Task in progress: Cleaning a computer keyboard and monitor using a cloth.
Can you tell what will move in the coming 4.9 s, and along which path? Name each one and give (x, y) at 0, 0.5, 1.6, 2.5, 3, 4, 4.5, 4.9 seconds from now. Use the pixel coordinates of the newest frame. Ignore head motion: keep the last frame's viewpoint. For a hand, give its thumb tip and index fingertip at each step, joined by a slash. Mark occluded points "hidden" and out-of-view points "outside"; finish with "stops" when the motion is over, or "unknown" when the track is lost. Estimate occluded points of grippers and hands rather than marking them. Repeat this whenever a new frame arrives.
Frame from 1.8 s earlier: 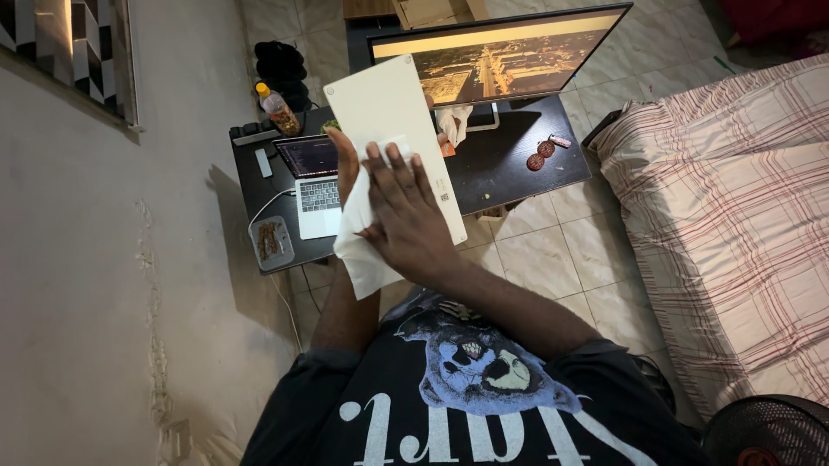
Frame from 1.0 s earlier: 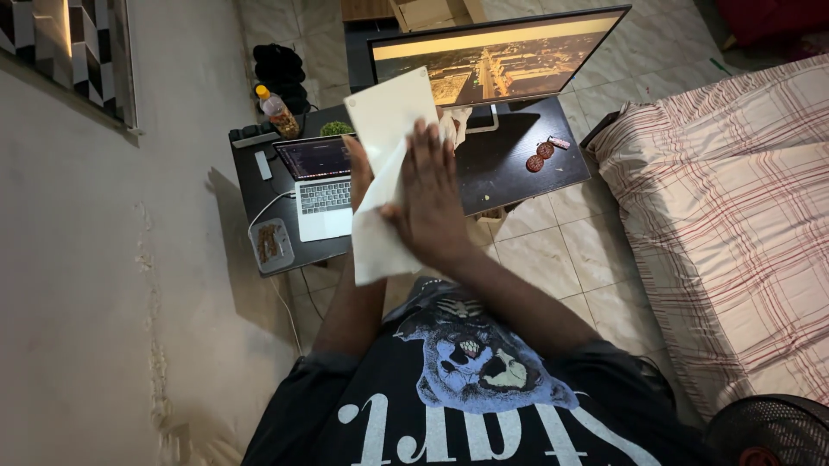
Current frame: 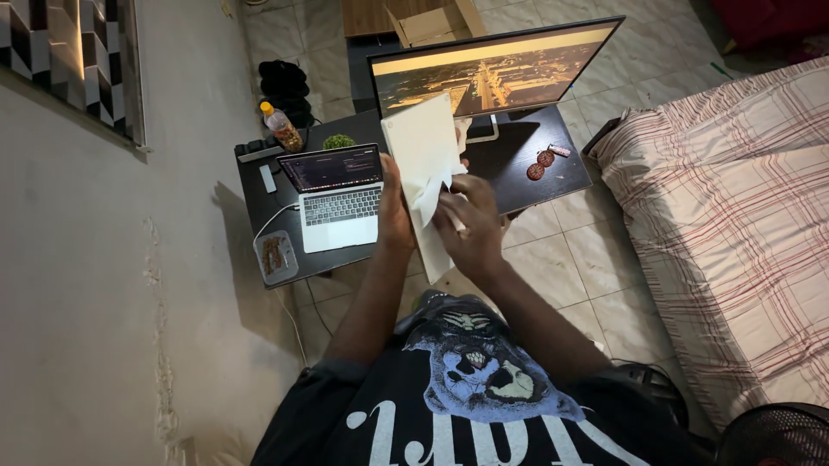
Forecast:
white wireless keyboard: (430, 185) (437, 191) (451, 184) (553, 198) (529, 195) (571, 195) (582, 198) (520, 203)
white cleaning wipe: (438, 192) (447, 191) (463, 182) (555, 201) (543, 235) (561, 236) (567, 224) (572, 215)
left hand: (381, 161)/(433, 136) (398, 176)/(422, 153) (426, 177)/(448, 159) (558, 193)/(550, 155) (507, 175)/(520, 152) (601, 172)/(565, 134) (574, 183)/(562, 180) (506, 196)/(493, 194)
right hand: (435, 209)/(439, 194) (448, 185)/(461, 172) (459, 184)/(466, 174) (543, 206)/(548, 189) (542, 244)/(543, 226) (569, 240)/(553, 233) (580, 244)/(552, 244) (569, 226)/(553, 225)

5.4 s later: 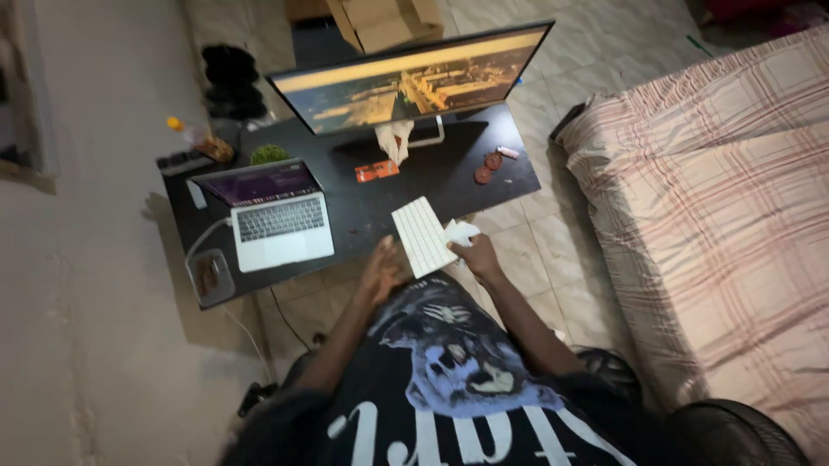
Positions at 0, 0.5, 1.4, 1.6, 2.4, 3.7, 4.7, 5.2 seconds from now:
white wireless keyboard: (425, 237) (420, 230) (449, 154) (447, 146) (478, 116) stops
white cleaning wipe: (461, 233) (465, 229) (575, 180) (591, 186) (536, 160) (568, 108) (599, 40) (599, 19)
left hand: (381, 246)/(392, 241) (389, 215)/(395, 211) (405, 189)/(402, 188) (405, 184)/(403, 183) (445, 170)/(441, 168) (564, 90)/(558, 90) (550, 41)/(552, 44) outside/(569, 5)
right hand: (447, 247)/(450, 240) (456, 244)/(457, 233) (570, 177)/(567, 180) (585, 182)/(580, 186) (557, 147)/(543, 162) (573, 83)/(573, 82) (631, 11)/(609, 12) (607, 0)/(588, 19)

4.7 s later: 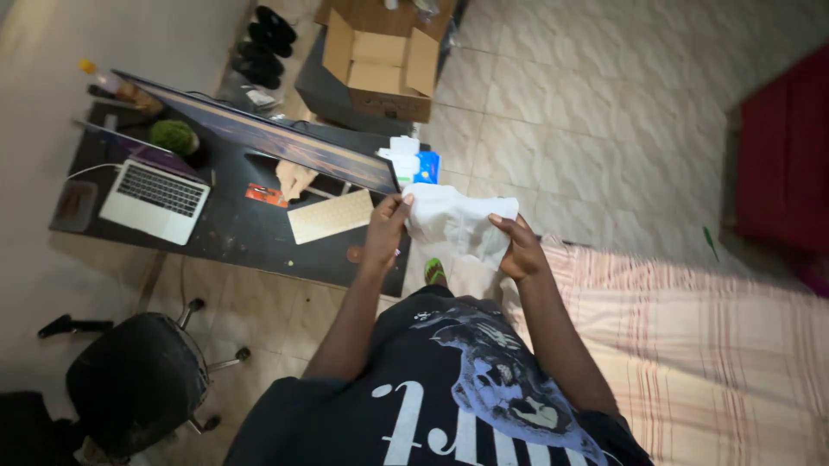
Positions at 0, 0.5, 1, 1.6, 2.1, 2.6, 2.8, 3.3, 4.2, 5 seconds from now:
white cleaning wipe: (459, 225) (485, 202) (451, 207) (415, 228) (386, 245) (313, 198) (352, 230) (332, 213) (370, 241) (364, 249)
left hand: (410, 198)/(418, 200) (459, 175)/(460, 173) (445, 245)/(439, 243) (341, 219)/(317, 209) (342, 208)/(316, 201) (360, 238)/(322, 215) (366, 239)/(316, 211) (366, 246)/(326, 220) (362, 239)/(319, 215) (342, 223)/(311, 229)
right hand: (497, 218)/(487, 204) (509, 187)/(485, 193) (462, 175)/(446, 177) (368, 239)/(349, 238) (396, 244)/(387, 263) (327, 208)/(323, 222) (363, 231)/(351, 247) (338, 219)/(330, 221) (385, 253)/(358, 237) (385, 260)/(375, 260)

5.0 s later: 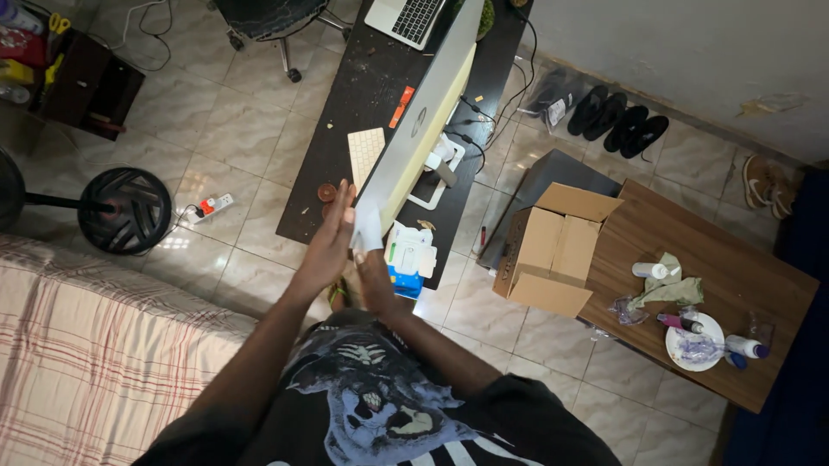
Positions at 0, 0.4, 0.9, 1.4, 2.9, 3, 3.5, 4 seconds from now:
white cleaning wipe: (368, 230) (384, 208) (379, 190) (387, 173) (407, 159) (403, 175) (420, 131) (410, 187)
left hand: (355, 213)/(344, 181) (339, 208)/(346, 200) (341, 211)/(354, 208) (354, 222)/(344, 186) (352, 238)/(352, 194) (352, 239)/(352, 193) (355, 242)/(355, 194) (360, 242)/(364, 195)
right hand: (361, 257)/(361, 244) (359, 228)/(363, 211) (370, 203)/(362, 201) (384, 186)/(370, 175) (394, 170)/(398, 160) (385, 192)/(392, 175) (408, 138)/(405, 129) (396, 203)/(399, 191)

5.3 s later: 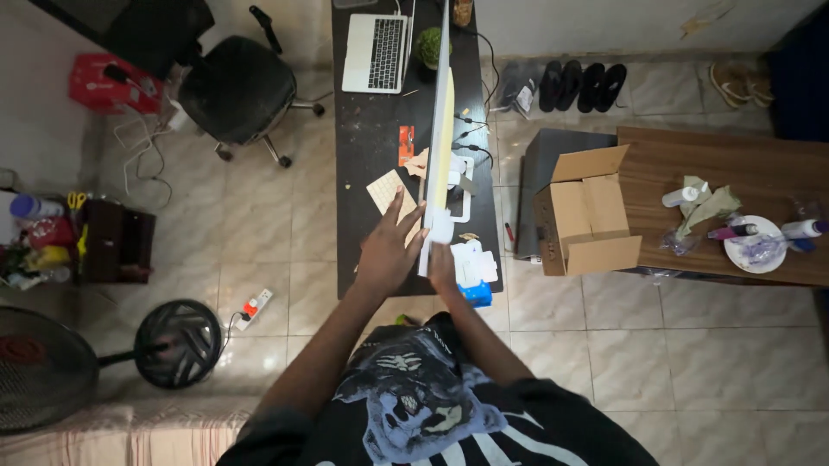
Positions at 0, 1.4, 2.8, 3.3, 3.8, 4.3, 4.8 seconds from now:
white cleaning wipe: (440, 228) (440, 166) (461, 149) (454, 164) (467, 112) (433, 218) (456, 163)
left hand: (427, 234)/(424, 204) (402, 253)/(404, 207) (404, 258)/(411, 212) (411, 265)/(411, 216) stops
right hand: (435, 243)/(434, 229) (438, 190)/(440, 180) (445, 171)/(445, 163) (442, 192)/(445, 183) (462, 139)/(462, 131) (434, 249)/(429, 236) (448, 191)/(447, 179)

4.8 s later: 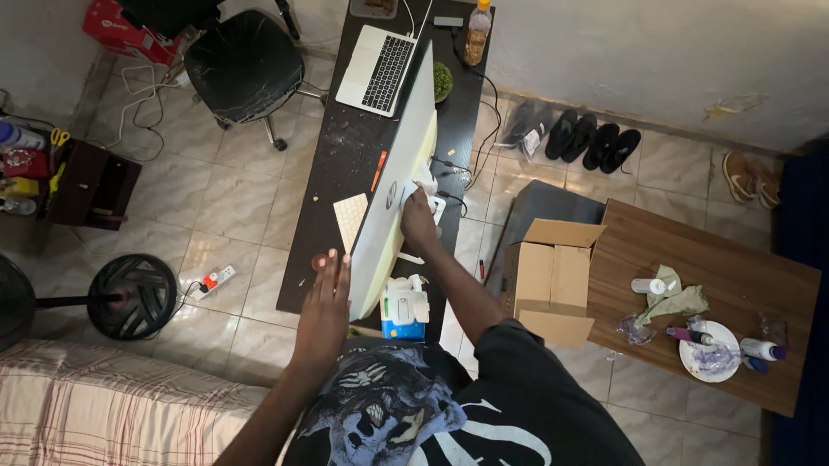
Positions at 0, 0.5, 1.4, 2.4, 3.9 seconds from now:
white cleaning wipe: (418, 183) (380, 279) (385, 288) (381, 207) (414, 204)
left hand: (348, 302)/(345, 258) (349, 303)/(336, 259) (361, 317)/(342, 272) (359, 337)/(348, 293) (343, 361)/(336, 319)
right hand: (410, 211)/(410, 198) (379, 319)/(372, 303) (372, 314)/(373, 292) (368, 240)/(366, 223) (404, 201)/(381, 203)

